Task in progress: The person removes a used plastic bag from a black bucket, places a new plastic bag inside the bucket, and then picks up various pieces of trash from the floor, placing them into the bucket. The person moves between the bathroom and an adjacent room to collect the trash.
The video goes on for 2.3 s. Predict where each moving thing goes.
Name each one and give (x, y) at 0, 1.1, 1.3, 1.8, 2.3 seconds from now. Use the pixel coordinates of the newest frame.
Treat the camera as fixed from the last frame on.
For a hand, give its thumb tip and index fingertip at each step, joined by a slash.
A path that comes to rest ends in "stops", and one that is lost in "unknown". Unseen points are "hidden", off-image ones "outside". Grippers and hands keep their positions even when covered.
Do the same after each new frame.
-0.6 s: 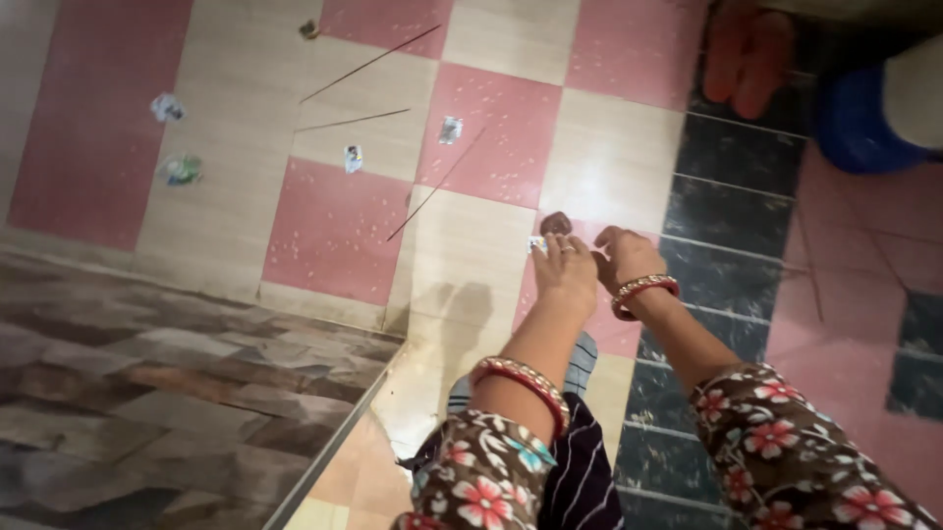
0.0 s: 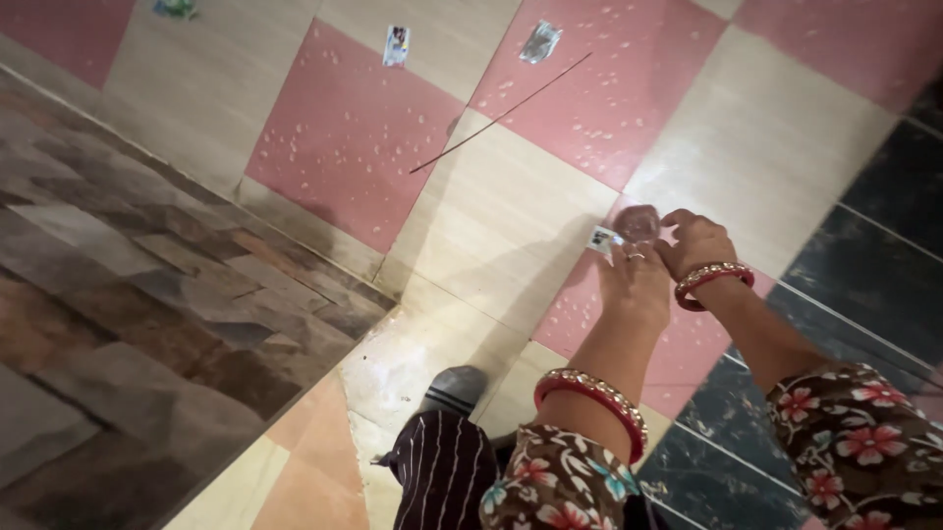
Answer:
dark brown round scrap: (637, 224) (643, 215) (680, 192) (914, 104) (830, 279)
left hand: (655, 300)/(637, 238) (642, 276)/(622, 220) (691, 263)/(653, 216) outside/(789, 155) outside/(650, 385)
right hand: (654, 245)/(670, 226) (632, 230)/(660, 229) (677, 196)/(681, 202) (826, 120)/(792, 124) (753, 171)/(750, 169)

